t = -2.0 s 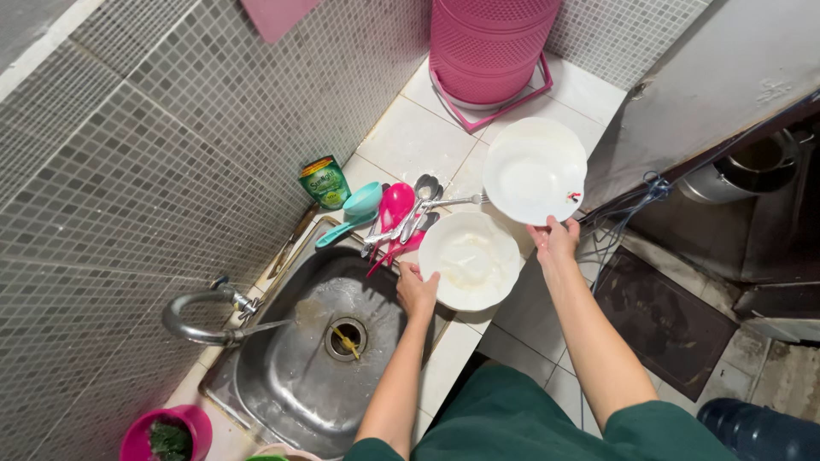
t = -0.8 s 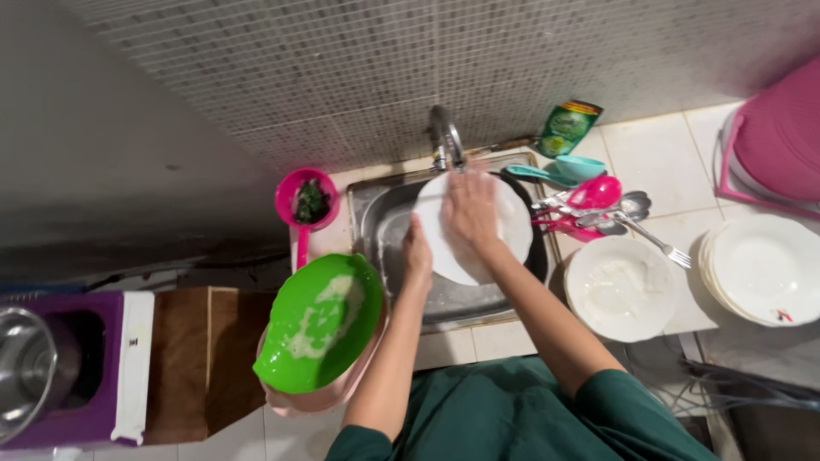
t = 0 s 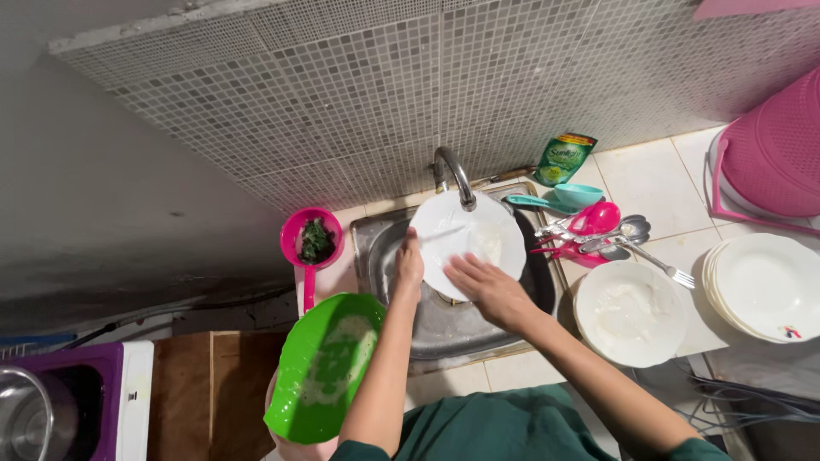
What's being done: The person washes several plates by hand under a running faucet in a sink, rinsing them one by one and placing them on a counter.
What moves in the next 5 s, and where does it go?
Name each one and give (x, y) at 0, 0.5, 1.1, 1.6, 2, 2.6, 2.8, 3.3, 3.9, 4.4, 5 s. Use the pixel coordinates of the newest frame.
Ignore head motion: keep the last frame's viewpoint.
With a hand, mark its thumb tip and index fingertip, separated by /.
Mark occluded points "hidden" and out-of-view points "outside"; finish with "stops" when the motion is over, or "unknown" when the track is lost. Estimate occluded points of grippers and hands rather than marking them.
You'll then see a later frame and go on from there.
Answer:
left hand: (408, 230)/(422, 236) (411, 245)/(422, 253) (430, 216)/(428, 239) (479, 220)/(467, 191) (434, 205)/(440, 223) (415, 243)/(431, 249) (433, 232)/(464, 237) (422, 240)/(435, 237) (394, 234)/(413, 235) (411, 226)/(429, 232) (433, 236)/(439, 252)
right hand: (474, 291)/(448, 267) (505, 216)/(495, 241) (438, 228)/(437, 204) (494, 198)/(491, 206) (454, 206)/(457, 176) (523, 201)/(511, 207) (534, 218)/(524, 234) (516, 244)/(503, 215) (465, 271)/(456, 236) (466, 304)/(447, 273) (483, 197)/(484, 189)

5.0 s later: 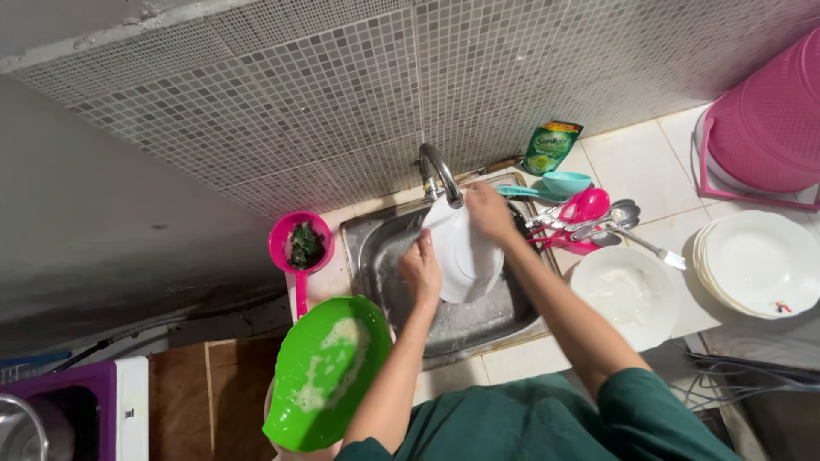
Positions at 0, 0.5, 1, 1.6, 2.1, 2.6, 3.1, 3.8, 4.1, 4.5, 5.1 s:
white scalloped deep plate: (461, 247) (459, 235) (464, 241) (449, 233) (484, 248) (641, 284) (776, 307) (768, 264) stops
white scalloped deep plate: (623, 298) (623, 298) (623, 298) (623, 298) (623, 298) (623, 298) (650, 324) (533, 272) (454, 262) (447, 262) (466, 240)
left hand: (422, 235)/(429, 250) (395, 241)/(419, 249) (413, 233)/(437, 232) (387, 238)/(409, 232) (448, 249)/(449, 248) (561, 263)/(560, 270) (592, 302)/(577, 286) (482, 265)/(482, 251) (403, 247)/(404, 248) (395, 241)/(403, 238) (439, 201)/(432, 208)
right hand: (470, 192)/(471, 184) (493, 243)/(510, 208) (521, 266)/(503, 265) (447, 276)/(429, 256) (525, 268)/(529, 243) (688, 329)/(683, 321) (758, 342)/(751, 344) (573, 269)/(569, 263) (471, 230)/(484, 202) (441, 297)/(432, 272) (509, 195)/(496, 214)

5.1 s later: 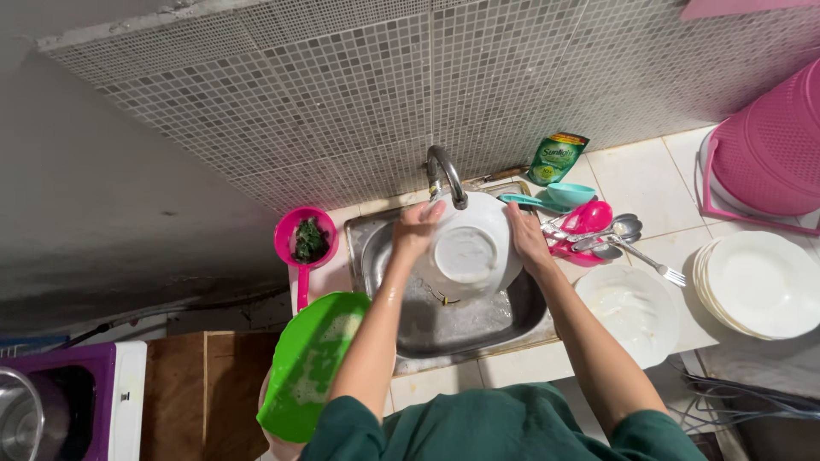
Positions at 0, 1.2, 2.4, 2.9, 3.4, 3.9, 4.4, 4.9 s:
white scalloped deep plate: (466, 246) (455, 237) (447, 233) (456, 236) (455, 234) (460, 230) (466, 239) (456, 245)
left hand: (442, 205)/(434, 212) (396, 246)/(412, 247) (393, 229)/(411, 230) (400, 234)/(418, 239) (394, 235)/(412, 236) (400, 226)/(415, 230) (434, 218)/(406, 201) (493, 251)/(489, 206)
right hand: (511, 204)/(497, 222) (497, 216)/(495, 202) (459, 265)/(455, 230) (465, 276)/(447, 249) (438, 274)/(435, 257) (434, 263)/(418, 231) (506, 220)/(494, 224) (503, 232)/(490, 232)

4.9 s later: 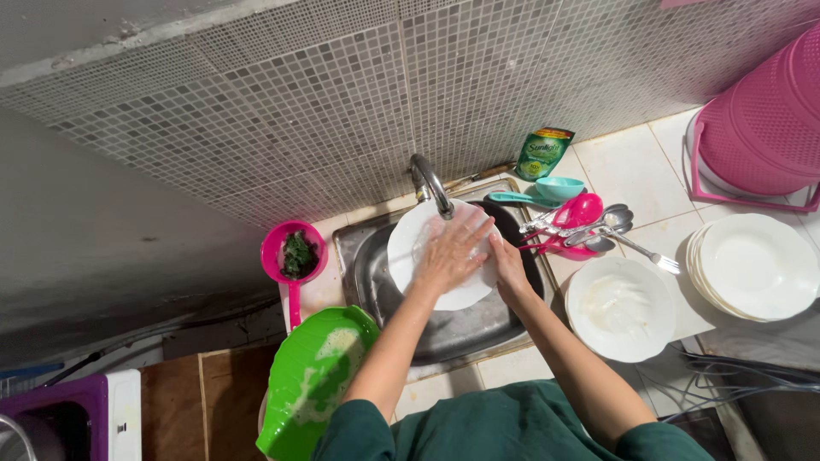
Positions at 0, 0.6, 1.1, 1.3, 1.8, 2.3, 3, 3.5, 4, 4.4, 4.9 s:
white scalloped deep plate: (445, 254) (457, 238) (509, 255) (585, 272) (752, 311) (760, 268) stops
white scalloped deep plate: (621, 309) (621, 309) (621, 309) (621, 309) (621, 309) (614, 326) (466, 246) (442, 249) (444, 253) (457, 240) (455, 248)
left hand: (482, 257)/(475, 211) (427, 255)/(424, 259) (487, 270)/(483, 261) (528, 268)/(526, 256) (610, 311)/(599, 288) (606, 298)/(607, 274) (430, 264)/(415, 251) (391, 259)/(388, 255) (391, 238)/(404, 238) (475, 259)/(444, 232) (427, 210)/(419, 233)
right hand: (492, 235)/(478, 236) (505, 228)/(494, 221) (554, 293)/(562, 252) (643, 318)/(656, 300) (744, 353)/(750, 359) (662, 348)/(683, 355) (534, 259)/(533, 235) (431, 291)/(414, 261) (444, 308)/(427, 275) (481, 264)/(473, 256) (492, 204)/(479, 228)

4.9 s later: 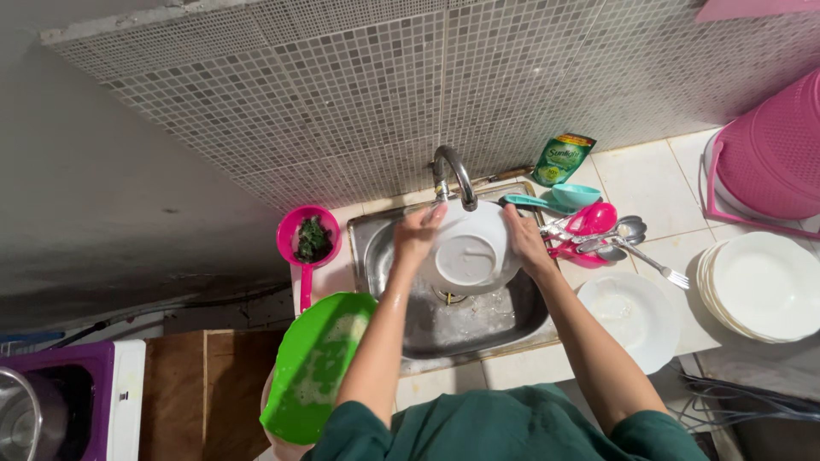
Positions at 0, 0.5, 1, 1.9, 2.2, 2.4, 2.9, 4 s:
white scalloped deep plate: (468, 248) (457, 252) (453, 232) (474, 250) (477, 239) (451, 237) (471, 260) (479, 245)
left hand: (444, 208)/(434, 230) (430, 218)/(432, 247) (394, 250)/(405, 246) (432, 242)/(441, 239) (418, 233)/(438, 231) (391, 232)/(411, 227) (412, 233)/(443, 240) (415, 243)/(431, 248)
right hand: (509, 207)/(493, 230) (449, 212)/(448, 186) (488, 246)/(496, 217) (512, 256)/(518, 219) (433, 245)/(437, 207) (465, 266)/(464, 231) (475, 305)/(454, 279) (530, 232)/(531, 216)

